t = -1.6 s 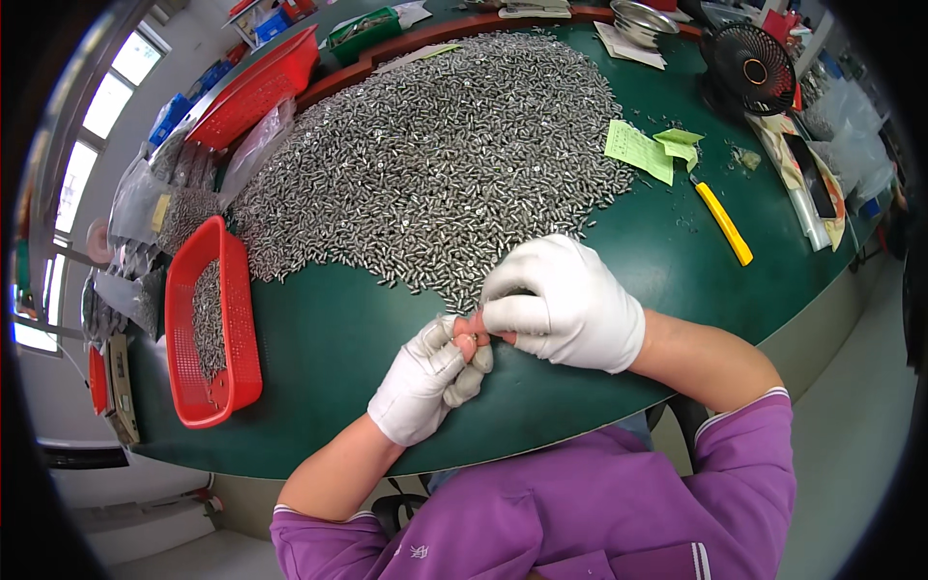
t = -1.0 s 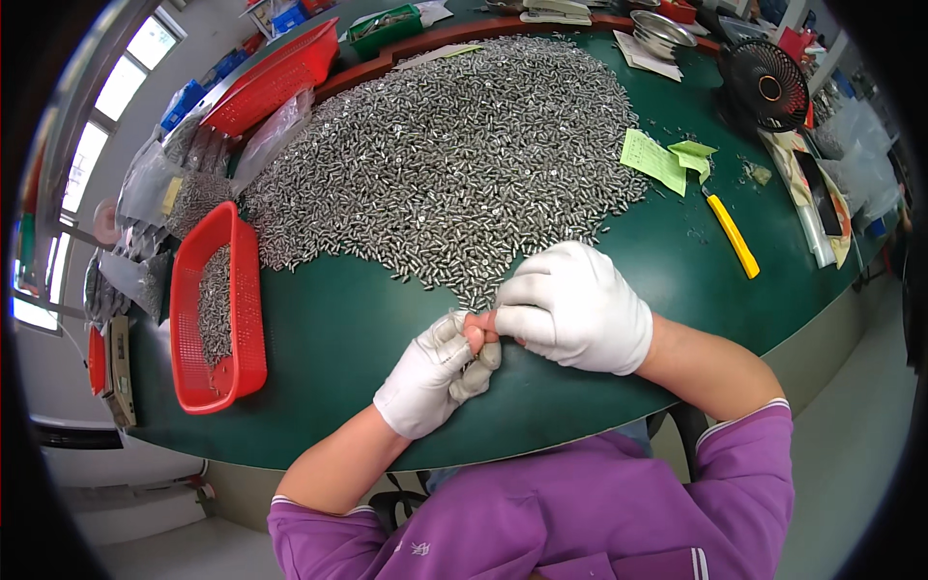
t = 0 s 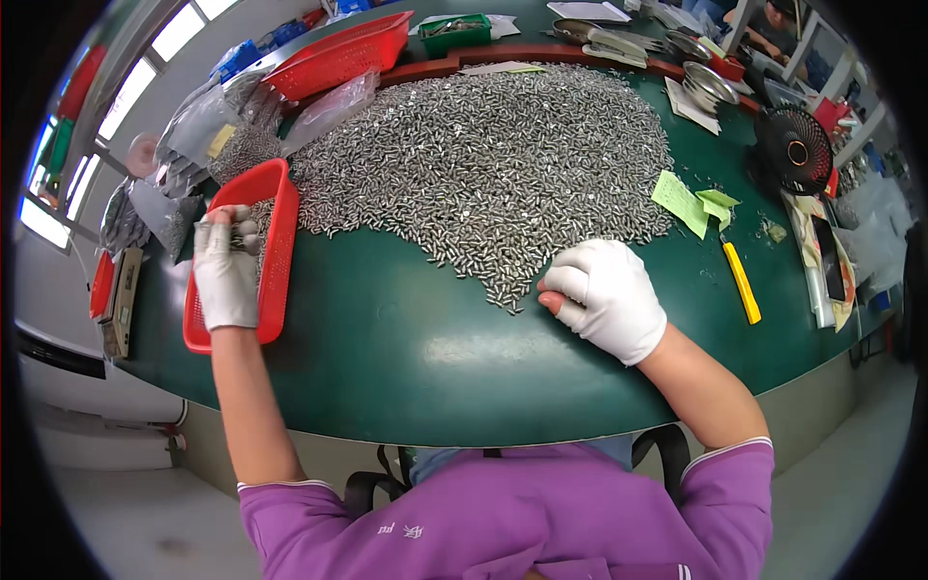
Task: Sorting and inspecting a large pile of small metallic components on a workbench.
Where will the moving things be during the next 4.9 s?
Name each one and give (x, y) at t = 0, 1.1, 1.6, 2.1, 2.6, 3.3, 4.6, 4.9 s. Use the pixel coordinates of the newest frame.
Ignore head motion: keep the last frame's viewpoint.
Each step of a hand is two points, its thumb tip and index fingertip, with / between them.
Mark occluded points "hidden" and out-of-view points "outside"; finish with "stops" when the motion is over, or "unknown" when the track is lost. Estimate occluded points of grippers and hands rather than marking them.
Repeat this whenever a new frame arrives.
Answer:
yellow utility knife: (740, 278) (744, 295) (498, 384) (492, 390) (489, 387) (714, 286) (731, 301) (731, 301)
small metal pin: hidden (463, 377) (464, 380) (463, 381) (465, 384) (429, 321) (468, 265) (465, 267)
left hand: (215, 210)/(227, 208) (455, 383)/(454, 375) (450, 385)/(448, 378) (450, 388)/(446, 382) (450, 389)/(439, 386) (429, 317)/(427, 317) (458, 253)/(463, 262) (454, 255)/(461, 263)
right hand: (547, 300)/(554, 291) (747, 312)/(750, 301) (537, 424)/(511, 386) (525, 431)/(503, 388) (526, 424)/(507, 394) (714, 313)/(721, 285) (544, 277)/(541, 267) (662, 227)/(664, 225)

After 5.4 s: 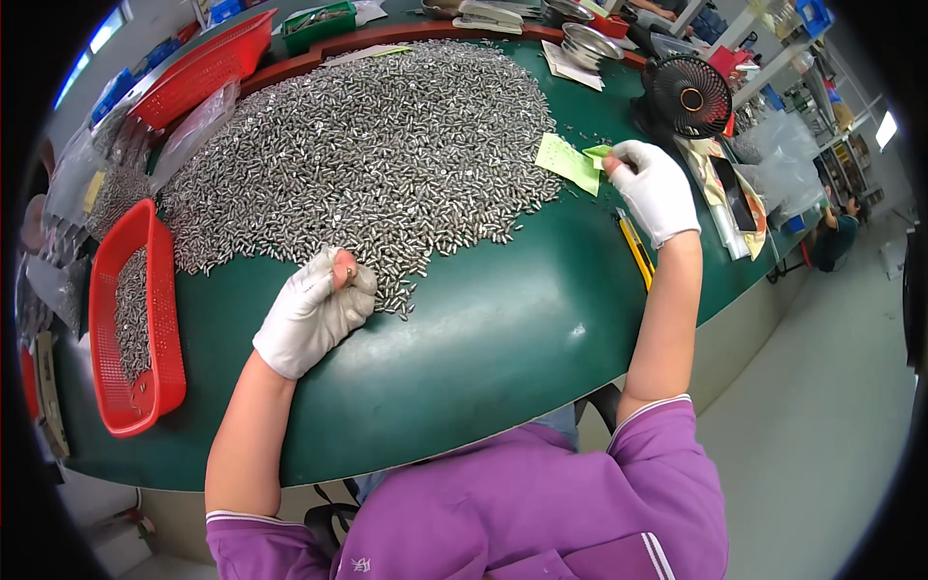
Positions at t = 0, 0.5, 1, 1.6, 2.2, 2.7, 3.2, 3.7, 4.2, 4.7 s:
small metal pin: (349, 273) (353, 275) (347, 279) (340, 284) (332, 278) (358, 303) hidden hidden hidden hidden
left hand: (336, 265)/(350, 267) (342, 270)/(350, 271) (332, 278)/(333, 275) (326, 280)/(342, 269) (317, 276)/(330, 264) (342, 298)/(358, 295) (403, 314)/(416, 302) (438, 311)/(444, 314) (422, 297)/(443, 310) (431, 305)/(436, 295)
right hand: (609, 161)/(611, 159) (504, 216)/(504, 206) (460, 255)/(435, 243) (441, 312)/(408, 280) (432, 337)/(398, 286) (482, 262)/(479, 256) (468, 280)/(463, 269) (454, 282)/(451, 271) (472, 283)/(472, 276) (444, 314)/(440, 296)

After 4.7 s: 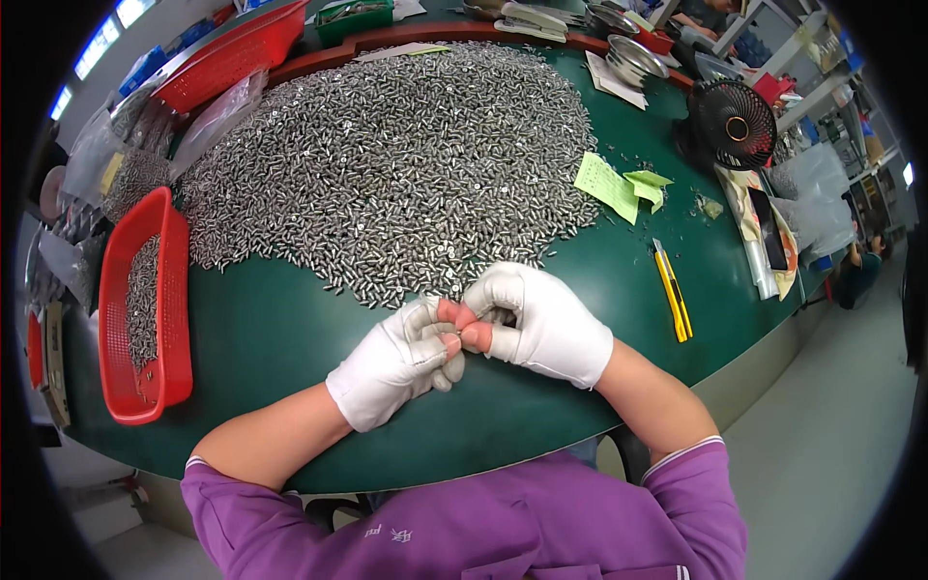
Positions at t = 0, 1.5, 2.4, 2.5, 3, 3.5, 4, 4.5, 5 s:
left hand: (453, 331)/(459, 318) (431, 314)/(467, 308) (428, 304)/(455, 318) (427, 301)/(454, 322) (434, 307)/(464, 312) (438, 310)/(465, 314) stops
right hand: (466, 340)/(463, 320) (484, 309)/(485, 296) (482, 311)/(487, 297) (479, 316)/(478, 302) (477, 317)/(476, 301) (473, 318)/(466, 300) (468, 330)/(465, 315) (468, 331)/(463, 311) (465, 335)/(459, 311)

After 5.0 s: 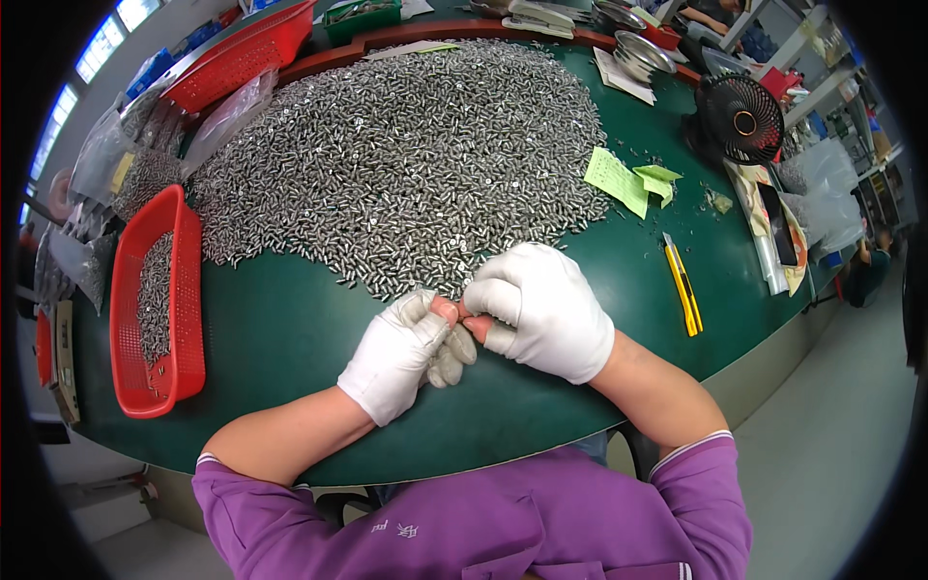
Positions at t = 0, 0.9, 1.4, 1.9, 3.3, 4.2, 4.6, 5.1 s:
left hand: (456, 301)/(462, 326) (457, 317)/(458, 324) (459, 326)/(461, 329) (461, 328)/(461, 331) (465, 323)/(460, 329) (462, 323)/(455, 326) (464, 335)/(458, 329) (465, 336)/(457, 328)
right hand: (477, 327)/(471, 303) (482, 322)/(476, 303) (485, 323)/(481, 311) (484, 303)/(489, 293) (487, 321)/(479, 307) (484, 322)/(480, 308) (483, 329)/(486, 313) (482, 297)/(487, 287)

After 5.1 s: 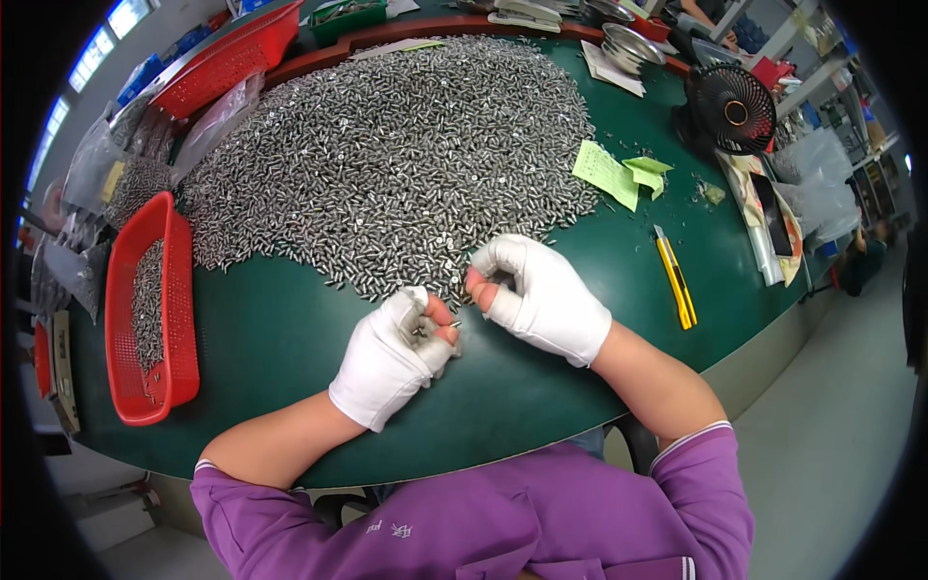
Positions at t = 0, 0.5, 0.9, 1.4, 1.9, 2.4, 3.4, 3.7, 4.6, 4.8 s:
left hand: (454, 334)/(446, 326) (453, 330)/(444, 322) (435, 304)/(426, 310) (417, 281)/(426, 311) (392, 272)/(417, 300) (454, 316)/(454, 311) (438, 309)/(440, 299) (439, 308)/(442, 298) (458, 321)/(461, 314) (450, 315)/(458, 316)
right hand: (470, 294)/(474, 284) (498, 281)/(480, 274) (490, 286)/(486, 275) (484, 303)/(482, 295) (485, 301)/(484, 293) (461, 324)/(464, 305) (501, 276)/(499, 267) (496, 298)/(492, 289) (467, 323)/(466, 304) (475, 304)/(472, 288)

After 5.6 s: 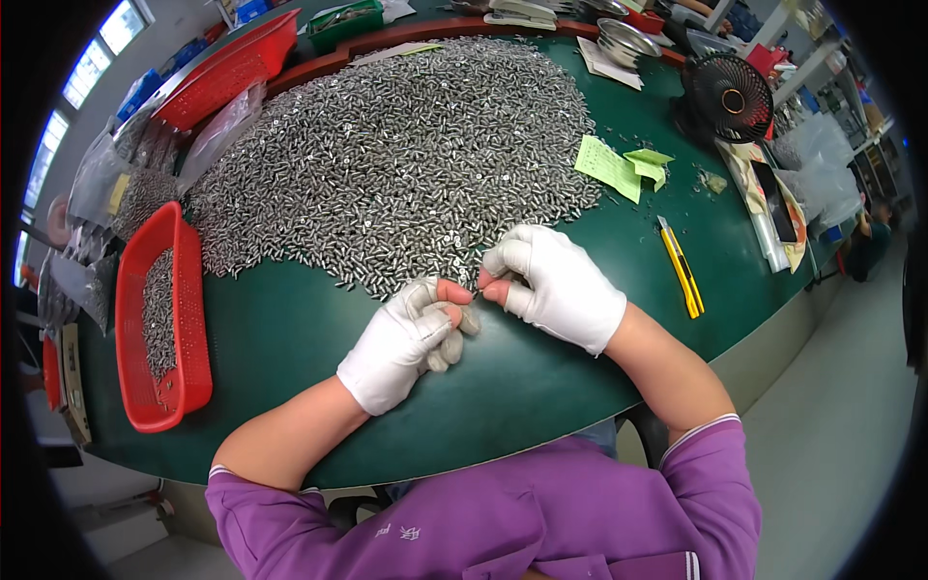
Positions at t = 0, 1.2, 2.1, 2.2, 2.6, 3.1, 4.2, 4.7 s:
left hand: (456, 306)/(468, 298) (464, 307)/(469, 299) (453, 298)/(463, 307) (464, 305)/(469, 312) (453, 296)/(465, 313) (439, 285)/(466, 303) stops
right hand: (493, 293)/(494, 278) (475, 312)/(475, 294) (482, 298)/(483, 281) (478, 311)/(475, 290) (493, 279)/(487, 269) (492, 289)/(490, 277) stops

